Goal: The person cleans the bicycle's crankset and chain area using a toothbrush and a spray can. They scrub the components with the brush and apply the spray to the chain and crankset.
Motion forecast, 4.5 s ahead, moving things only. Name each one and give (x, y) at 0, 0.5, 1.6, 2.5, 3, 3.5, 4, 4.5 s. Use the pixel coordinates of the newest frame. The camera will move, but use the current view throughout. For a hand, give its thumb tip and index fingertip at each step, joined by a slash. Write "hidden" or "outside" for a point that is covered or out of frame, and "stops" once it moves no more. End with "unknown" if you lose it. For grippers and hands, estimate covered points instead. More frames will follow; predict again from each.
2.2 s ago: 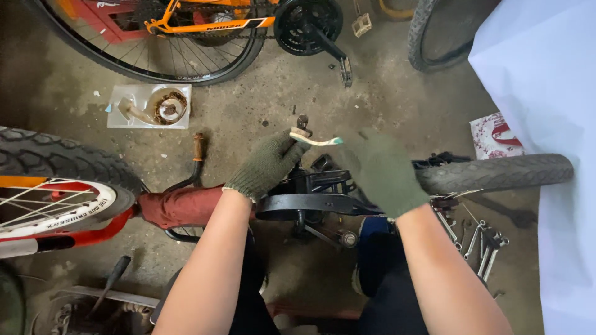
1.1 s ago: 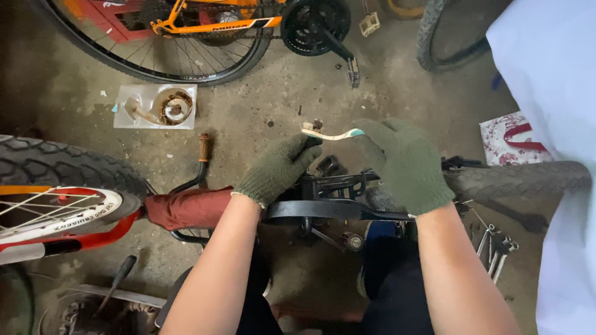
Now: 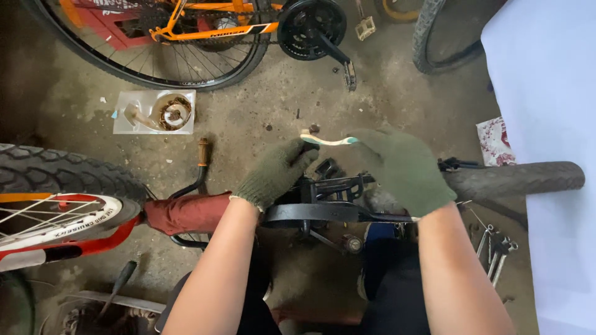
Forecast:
white and teal toothbrush: (343, 141) (349, 141) (361, 138) (339, 139) (343, 143) (343, 143) (342, 144) (373, 131)
left hand: (313, 154)/(311, 148) (314, 154)/(312, 147) (312, 156)/(311, 148) (317, 146)/(315, 135) stops
right hand: (355, 146)/(354, 134) (360, 142)/(359, 131) (373, 144)/(373, 124) (351, 142)/(353, 128) (357, 152)/(353, 136) (361, 149)/(356, 136) (362, 149)/(355, 135) (384, 134)/(387, 138)

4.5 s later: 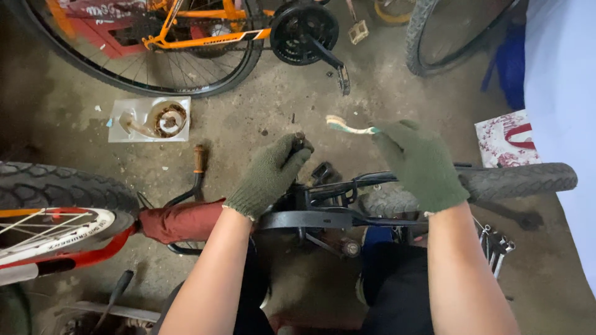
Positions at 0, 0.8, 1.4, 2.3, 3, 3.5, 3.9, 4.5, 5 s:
white and teal toothbrush: (363, 131) (331, 151) (335, 144) (364, 110) (334, 145) (341, 146) (334, 142) (342, 140) (330, 146)
right hand: (374, 134)/(378, 137) (340, 139)/(352, 157) (351, 143)/(350, 136) (366, 140)/(359, 132) (348, 156)/(343, 151) (365, 155)/(355, 131) (346, 161)/(346, 148) (359, 158)/(357, 137) (341, 159)/(346, 157)

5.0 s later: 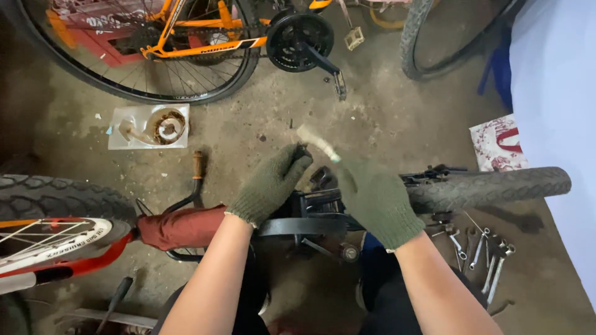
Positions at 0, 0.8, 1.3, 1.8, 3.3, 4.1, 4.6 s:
white and teal toothbrush: (330, 152) (331, 147) (337, 145) (340, 137) (359, 130) (373, 132) (350, 160)
black crank arm without pedal: (297, 159) (301, 154) (300, 153) (300, 154) (306, 152) (321, 152) (325, 153)
left hand: (307, 158)/(305, 157) (307, 160)/(309, 153) (307, 157)/(307, 154) (305, 158)/(308, 148) (312, 148)/(312, 142) (314, 157)/(316, 154) (313, 157)/(318, 156)
right hand: (341, 165)/(346, 162) (339, 160)/(335, 144) (345, 153)/(351, 157) (341, 151)/(344, 150) (374, 149)/(370, 131) (381, 148)/(389, 157) (367, 170)/(372, 171)

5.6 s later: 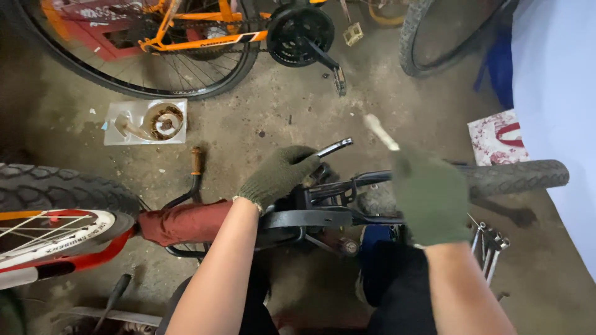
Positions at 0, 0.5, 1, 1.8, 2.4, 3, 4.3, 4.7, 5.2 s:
white and teal toothbrush: (388, 140) (405, 122) (348, 152) (344, 139) (323, 149) (331, 150) (326, 149) (328, 147) (342, 153)
black crank arm without pedal: (328, 151) (326, 149) (301, 156) (298, 153) (299, 155) (306, 156) (301, 154) (304, 153) (305, 150)
left hand: (318, 157)/(317, 154) (317, 152)/(314, 152) (307, 131)/(303, 138) (290, 129)/(289, 125) (293, 141)/(296, 128) (301, 135)/(298, 128) (305, 136)/(300, 125) (299, 132)/(300, 129) (287, 124)/(294, 110)
right hand: (397, 150)/(403, 171) (399, 138)/(402, 144) (357, 184)/(347, 171) (343, 162)/(337, 172) (325, 174)/(323, 166) (340, 182)/(332, 172) (334, 165)/(337, 189) (342, 181)/(331, 174) (353, 166)/(349, 150)

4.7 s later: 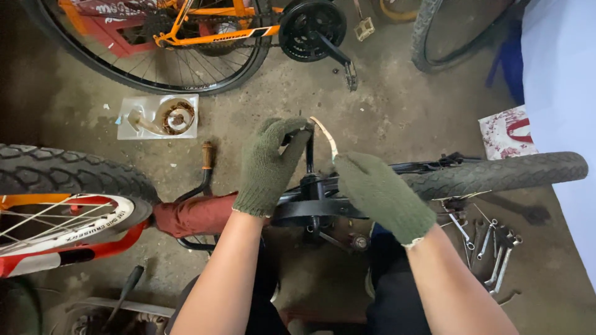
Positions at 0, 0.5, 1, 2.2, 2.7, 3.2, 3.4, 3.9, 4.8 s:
white and teal toothbrush: (332, 144) (346, 150) (343, 138) (343, 140) (347, 137) (351, 138) (349, 140) (343, 140) (348, 137)
left hand: (304, 129)/(305, 126) (292, 121)/(299, 107) (317, 147)/(311, 116) (318, 143)/(312, 119) (322, 143)/(315, 116) (321, 141)/(316, 116) (320, 142)/(314, 117) (318, 143)/(315, 119) (326, 145)/(319, 123)
right hand: (347, 178)/(336, 171) (358, 162)/(353, 147) (358, 134)/(360, 119) (355, 145)/(350, 129) (360, 143)/(360, 130) (369, 137)/(367, 115) (369, 143)/(366, 120) (363, 144)/(361, 138) (353, 127)/(364, 112)

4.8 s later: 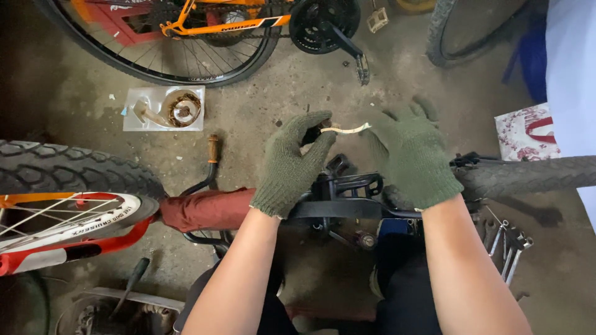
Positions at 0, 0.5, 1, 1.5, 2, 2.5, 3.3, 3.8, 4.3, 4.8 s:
white and teal toothbrush: (357, 129) (362, 128) (354, 121) (348, 122) (365, 118) (354, 124) (342, 168) (351, 157) (350, 146) (350, 147)
left hand: (334, 138)/(327, 115) (335, 138)/(331, 116) (326, 142)/(322, 131) (328, 139)/(323, 131) (327, 145)/(322, 137) (324, 145)/(321, 135) (317, 153)/(319, 139) stops
right hand: (362, 119)/(375, 103) (373, 129)/(377, 114) (367, 134)/(364, 121) (355, 143)/(353, 118) (376, 133)/(376, 119) (357, 130)/(367, 113) (333, 168)/(351, 180) (349, 167)/(356, 138) (341, 151)/(352, 123) (344, 158)/(349, 130)

